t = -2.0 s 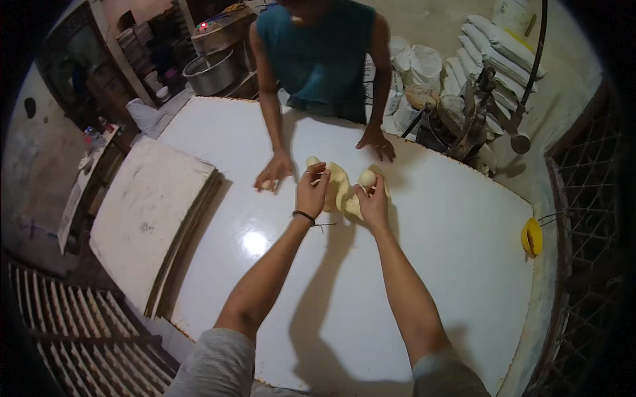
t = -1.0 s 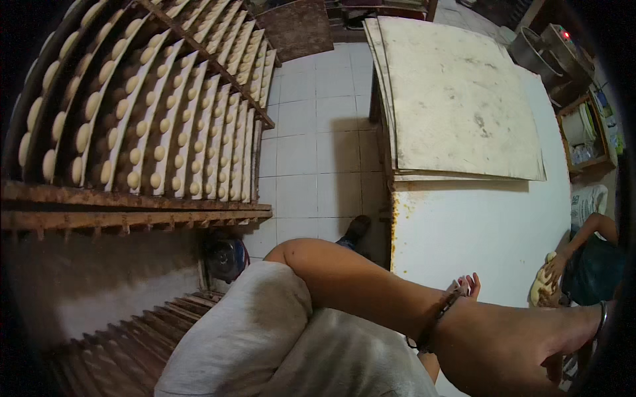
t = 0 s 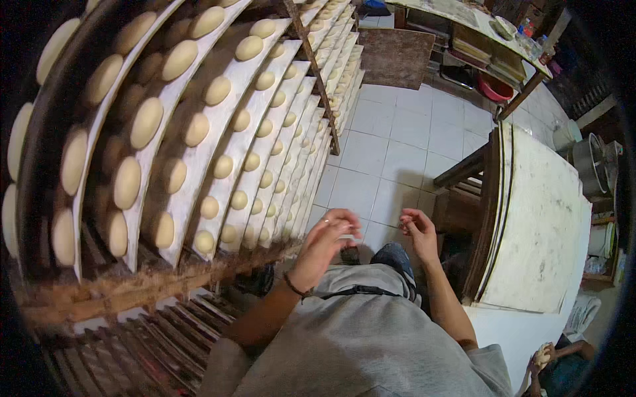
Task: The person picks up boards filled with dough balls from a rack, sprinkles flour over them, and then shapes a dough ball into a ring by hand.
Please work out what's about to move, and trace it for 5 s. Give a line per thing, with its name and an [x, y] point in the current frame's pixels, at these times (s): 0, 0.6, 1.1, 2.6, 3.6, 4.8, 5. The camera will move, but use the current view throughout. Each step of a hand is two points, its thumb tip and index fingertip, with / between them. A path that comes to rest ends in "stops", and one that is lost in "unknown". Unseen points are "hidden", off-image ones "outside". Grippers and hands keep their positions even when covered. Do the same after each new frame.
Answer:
white board of dough balls: [270, 164] [270, 164] [268, 156] [339, 182] [439, 158] [442, 37] [433, 32]
left hand: [338, 230]/[350, 222] [234, 257]/[243, 254] [233, 263]/[238, 261] [296, 296]/[289, 285] [371, 223]/[367, 220] [385, 3]/[384, 12] [381, 4]/[380, 15]
right hand: [405, 223]/[403, 214] [342, 96]/[336, 100] [304, 71]/[310, 78] [412, 93]/[412, 98] [551, 156]/[546, 161] [512, 70]/[504, 76] [502, 55]/[494, 61]

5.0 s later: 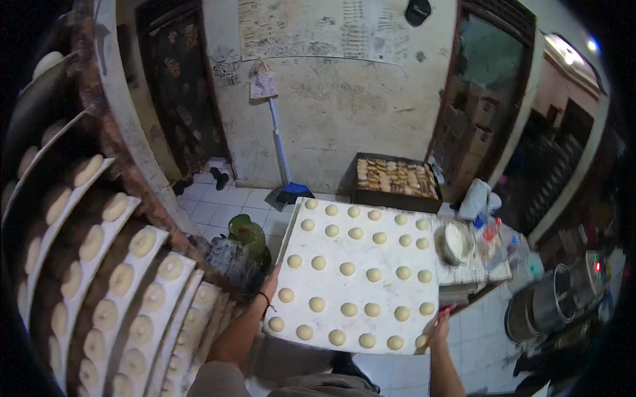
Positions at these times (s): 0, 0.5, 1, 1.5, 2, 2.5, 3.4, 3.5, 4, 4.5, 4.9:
white board of dough balls: [356, 276] [362, 254] stops
left hand: [276, 268]/[278, 274] [294, 236]/[294, 252] [284, 245]/[282, 249] [291, 371]/[289, 375] [291, 371]/[289, 375] outside outside outside outside outside outside
right hand: [448, 310]/[437, 311] [442, 277]/[429, 279] [455, 250]/[456, 249] [474, 258]/[476, 256] [472, 253]/[476, 251] [459, 240]/[459, 242] [405, 138]/[403, 139] [415, 157]/[413, 159] [400, 205]/[397, 205] [451, 250]/[447, 248] [427, 204]/[423, 200]

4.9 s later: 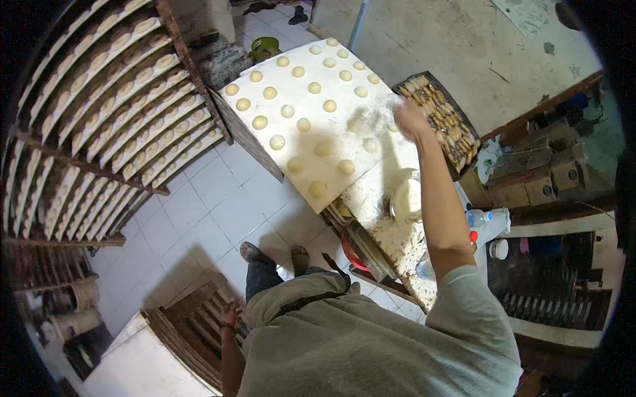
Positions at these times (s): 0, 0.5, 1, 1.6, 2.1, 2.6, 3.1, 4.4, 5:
metal bowl of flour: [407, 197] hidden hidden [395, 207] [327, 253] [334, 226] [341, 225] [333, 221] [338, 224]
left hand: [233, 301]/[235, 301] [211, 303]/[217, 302] [202, 233]/[201, 230] [364, 244]/[361, 228] [309, 262]/[300, 257] [322, 233]/[314, 223] [325, 231]/[317, 217] stops
right hand: [388, 108]/[392, 105] [297, 19]/[297, 19] [283, 63]/[288, 57] [411, 199]/[418, 193] [351, 266]/[351, 257] [354, 259]/[350, 257] [397, 155]/[398, 152] [337, 221]/[333, 212] [358, 198]/[356, 185]

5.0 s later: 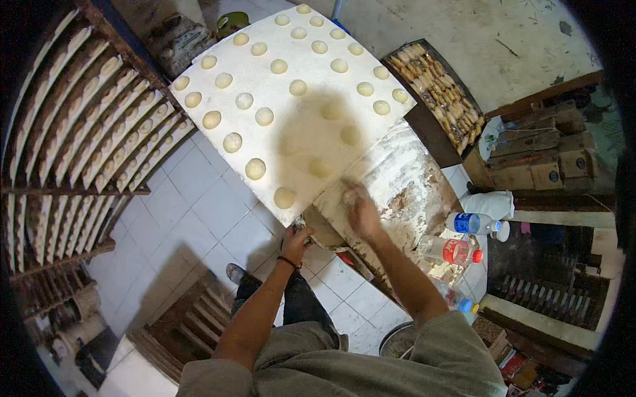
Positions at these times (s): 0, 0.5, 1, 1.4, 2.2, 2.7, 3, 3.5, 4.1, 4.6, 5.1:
white board of dough balls: hidden hidden hidden hidden hidden [33, 212] [33, 212] [35, 215] [25, 232] [36, 213] [38, 235]
metal bowl of flour: [324, 228] [316, 229] [334, 281] [414, 207] [387, 189] stops
left hand: [309, 235]/[303, 223] [307, 241]/[301, 225] [310, 290]/[299, 269] [391, 202]/[386, 199] [127, 276]/[129, 270] [92, 253]/[93, 250] [44, 235]/[45, 232] [21, 247]/[22, 244] [32, 286]/[33, 282] [21, 242]/[27, 245] [24, 283]/[34, 284]
right hand: [346, 202]/[345, 186] [315, 239]/[313, 226] [327, 297]/[335, 276] [400, 220]/[403, 209] [377, 184]/[382, 176] [242, 65]/[249, 61] [65, 148]/[68, 147] [33, 161]/[39, 162] [39, 181]/[45, 191] [50, 147]/[51, 150] [69, 170]/[71, 177]

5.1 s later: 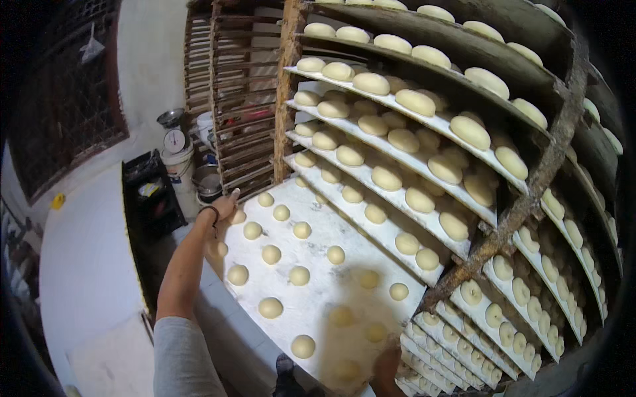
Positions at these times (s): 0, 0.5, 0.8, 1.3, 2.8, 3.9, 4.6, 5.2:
white board of dough balls: [313, 278] [296, 300] [268, 315] [254, 371] hidden outside stops
left hand: [236, 190]/[231, 209] [206, 213]/[200, 226] [163, 225]/[160, 235] [113, 304]/[128, 320] outside outside outside outside
right hand: [392, 346]/[382, 343] [383, 369]/[371, 371] [345, 392]/[334, 396] outside unknown

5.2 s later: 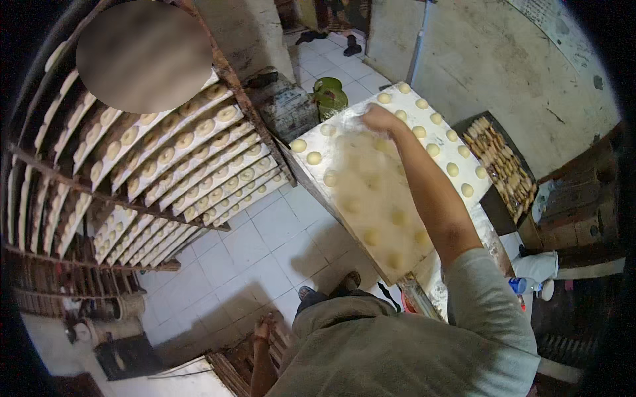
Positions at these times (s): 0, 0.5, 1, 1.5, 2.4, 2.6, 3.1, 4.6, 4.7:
left hand: [269, 318]/[271, 315] [269, 341]/[267, 336] [226, 291]/[228, 288] [266, 320]/[267, 313] [351, 269]/[351, 263] [286, 315]/[286, 310] [284, 376]/[287, 374] stops
right hand: [358, 111]/[362, 110] [412, 137]/[415, 137] [464, 216]/[466, 211] [461, 217]/[459, 211] [487, 188]/[486, 186] [476, 142]/[477, 141] [439, 64]/[436, 62] [421, 146]/[426, 138] [433, 120]/[439, 115]

